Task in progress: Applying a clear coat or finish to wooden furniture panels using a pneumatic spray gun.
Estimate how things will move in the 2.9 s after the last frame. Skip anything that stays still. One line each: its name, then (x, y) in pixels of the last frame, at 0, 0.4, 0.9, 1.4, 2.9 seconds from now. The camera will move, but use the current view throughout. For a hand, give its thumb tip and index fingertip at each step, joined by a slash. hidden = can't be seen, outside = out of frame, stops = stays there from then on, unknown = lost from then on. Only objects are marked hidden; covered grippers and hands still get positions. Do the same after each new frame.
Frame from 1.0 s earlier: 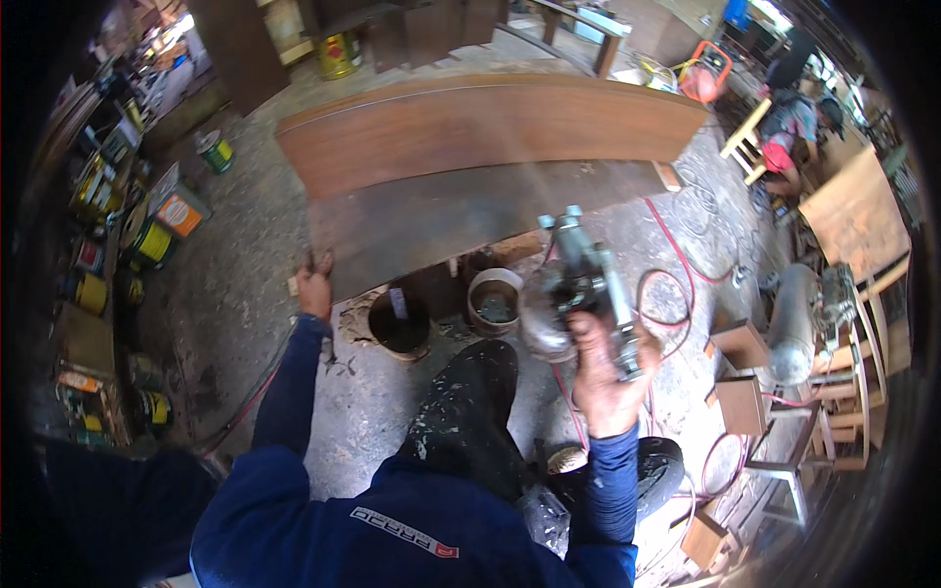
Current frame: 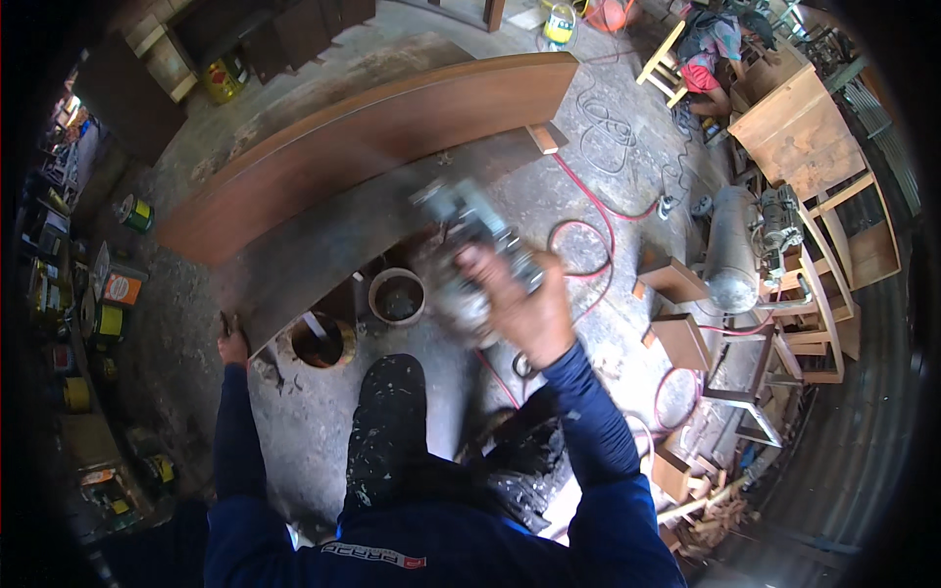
metal pneumatic spray gun with cup: (470, 262) (732, 81) outside (723, 35) (115, 165)
left hand: (238, 319)/(225, 313) (295, 467)/(286, 464) (167, 301)/(174, 299) (232, 379)/(243, 372) (256, 507)/(263, 497)
right hand: (466, 250)/(470, 249) (725, 27)/(733, 80) outside/(669, 3) outside/(716, 35) (105, 153)/(124, 162)

